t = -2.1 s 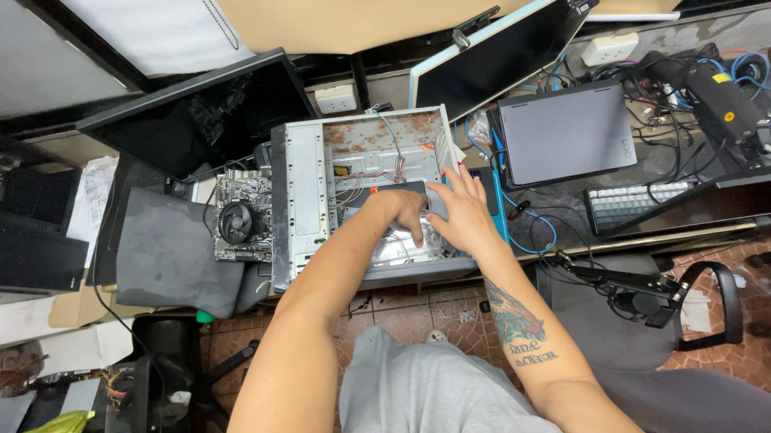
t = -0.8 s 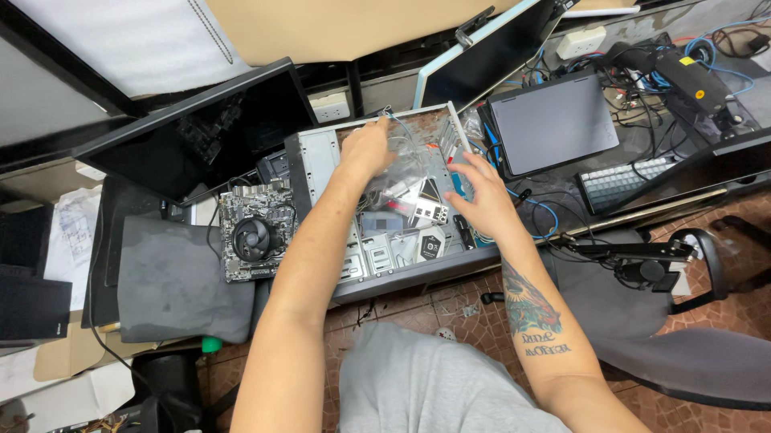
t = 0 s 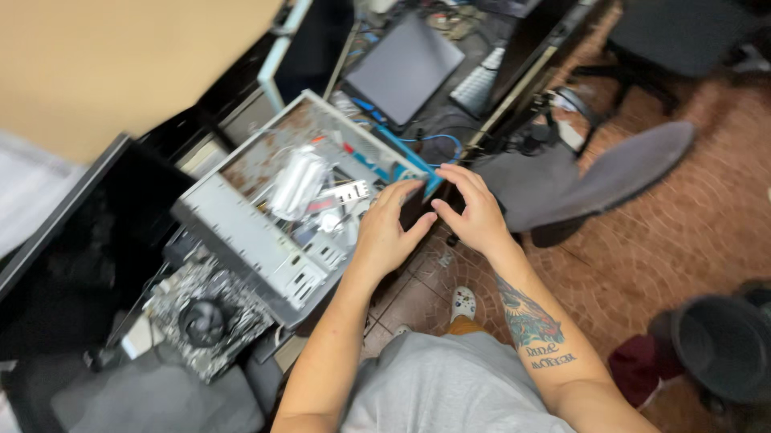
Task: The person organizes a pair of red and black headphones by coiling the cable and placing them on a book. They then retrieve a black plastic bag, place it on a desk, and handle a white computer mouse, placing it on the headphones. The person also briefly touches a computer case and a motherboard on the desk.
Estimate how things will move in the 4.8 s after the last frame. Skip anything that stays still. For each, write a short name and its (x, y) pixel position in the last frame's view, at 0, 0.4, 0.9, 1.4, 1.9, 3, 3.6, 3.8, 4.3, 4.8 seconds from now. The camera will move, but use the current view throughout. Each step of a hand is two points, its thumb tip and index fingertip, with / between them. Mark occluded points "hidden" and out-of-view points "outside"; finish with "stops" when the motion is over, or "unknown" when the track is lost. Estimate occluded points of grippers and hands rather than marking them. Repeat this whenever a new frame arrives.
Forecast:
left hand: (433, 217)/(417, 183) (533, 245)/(525, 213) (700, 257)/(692, 203) (762, 247)/(758, 202) outside outside outside outside outside outside
right hand: (436, 203)/(439, 172) (550, 236)/(566, 207) (752, 269)/outside outside outside outside outside outside outside outside

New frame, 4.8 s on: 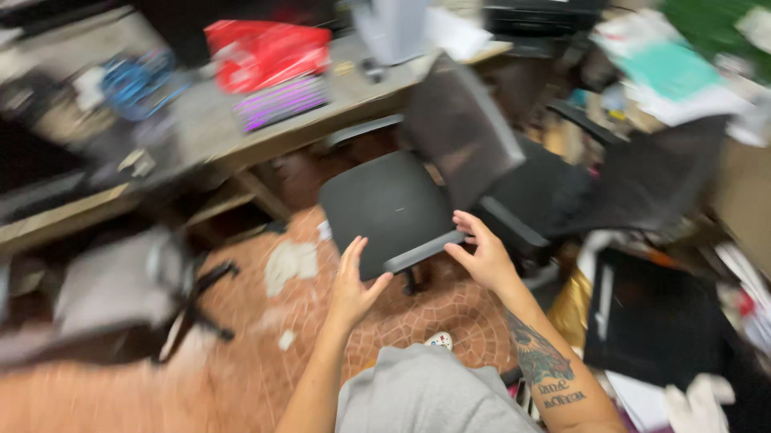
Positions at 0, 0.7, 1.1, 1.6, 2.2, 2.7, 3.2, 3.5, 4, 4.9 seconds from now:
left hand: (390, 275)/(364, 239) (268, 399)/(205, 400) outside outside outside outside outside outside outside outside
right hand: (449, 247)/(458, 213) (309, 350)/(293, 311) outside/(195, 400) outside outside outside outside outside outside outside

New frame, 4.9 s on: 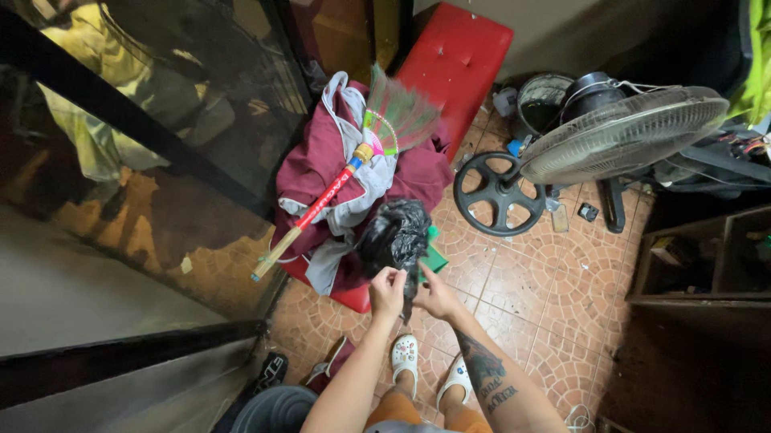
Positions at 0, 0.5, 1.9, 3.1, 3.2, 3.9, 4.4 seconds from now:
black plastic bag: (395, 241) (431, 281) (594, 284) (618, 287) (627, 274) outside outside
left hand: (403, 271)/(401, 276) (457, 275)/(435, 228) (644, 258)/(683, 193) (727, 214)/(750, 207) (711, 192)/(723, 189) outside outside
right hand: (413, 301)/(421, 262) (480, 249)/(469, 245) (693, 253)/(696, 241) (763, 264)/outside outside outside outside

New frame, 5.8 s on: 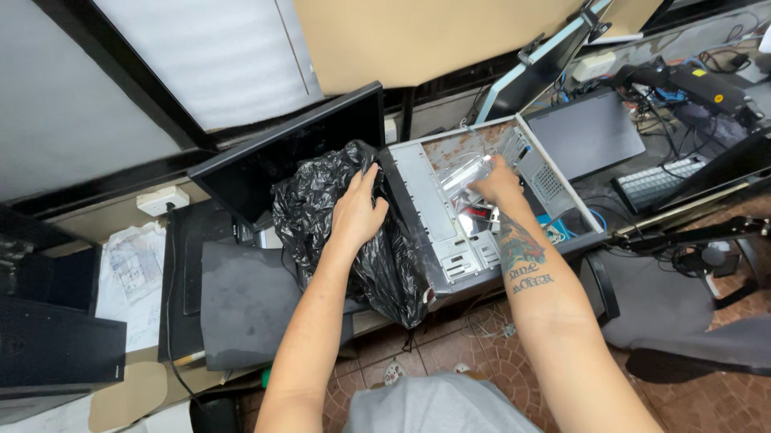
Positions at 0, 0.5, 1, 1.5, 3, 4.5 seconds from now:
black plastic bag: (343, 235) (351, 234) (351, 245) (337, 260) (319, 280) (319, 280)
silvery translucent anti-static bag: (465, 176) (467, 174) (469, 145) (351, 201) hidden hidden
left hand: (380, 199)/(372, 163) (384, 204)/(375, 168) (341, 229)/(327, 197) (275, 253)/(260, 218) (268, 248)/(224, 225) (488, 198)/(487, 178)
right hand: (469, 188)/(500, 155) (481, 166)/(497, 144) (504, 158)/(508, 152) (402, 217)/(401, 217) (354, 243)/(345, 225) (469, 223)/(464, 219)

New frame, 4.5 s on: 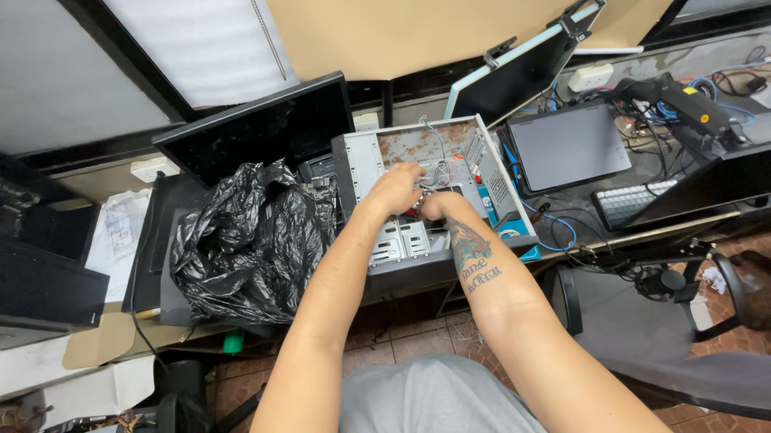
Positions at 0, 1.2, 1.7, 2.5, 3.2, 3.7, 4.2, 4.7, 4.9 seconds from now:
clear plastic package with red label: (417, 204) (378, 145) (252, 194) (255, 234) hidden hidden hidden hidden hidden
white wired computer mouse: hidden hidden hidden hidden hidden hidden hidden (456, 207) (449, 169)
left hand: (418, 191)/(422, 172) (366, 165)/(354, 145) (224, 215)/(203, 197) (159, 265)/(135, 226) (252, 223)/(240, 188) (374, 236)/(367, 186) (438, 227)/(440, 219) (447, 209)/(444, 193) (453, 198)/(444, 150)
right hand: (419, 218)/(418, 214) (392, 150)/(398, 120) (259, 192)/(260, 171) (254, 223)/(255, 214) (245, 209)/(250, 188) (401, 192)/(408, 173) (472, 234)/(473, 226) (459, 195)/(471, 194) (456, 159)/(463, 167)

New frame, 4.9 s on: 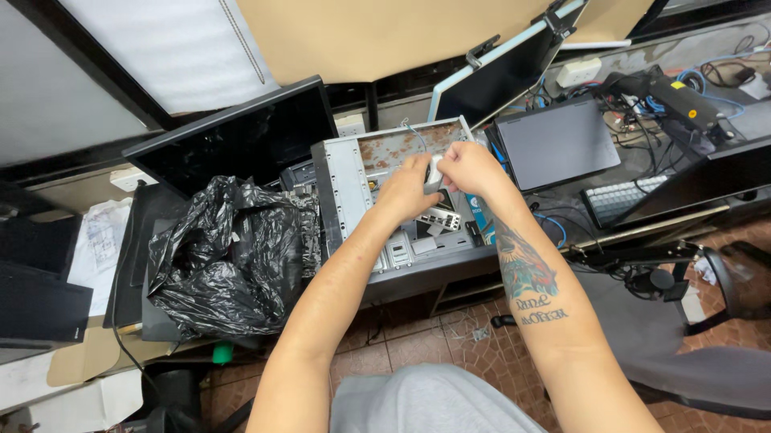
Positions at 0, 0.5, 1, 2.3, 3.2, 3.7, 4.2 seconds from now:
white wired computer mouse: (434, 174) (425, 189) (402, 202) (349, 119) (335, 102) (372, 179) (302, 95)
left hand: (439, 204)/(428, 155) (426, 184)/(434, 164) (381, 202)/(400, 152) (327, 128)/(319, 110) (323, 112)/(302, 89) (353, 170)/(364, 145) (293, 107)/(279, 98)
right hand: (441, 164)/(447, 172) (417, 156)/(426, 161) (403, 142)/(400, 144) (362, 167)/(364, 160) (367, 175)/(364, 175) (399, 118)/(395, 141) (352, 159)/(348, 161)

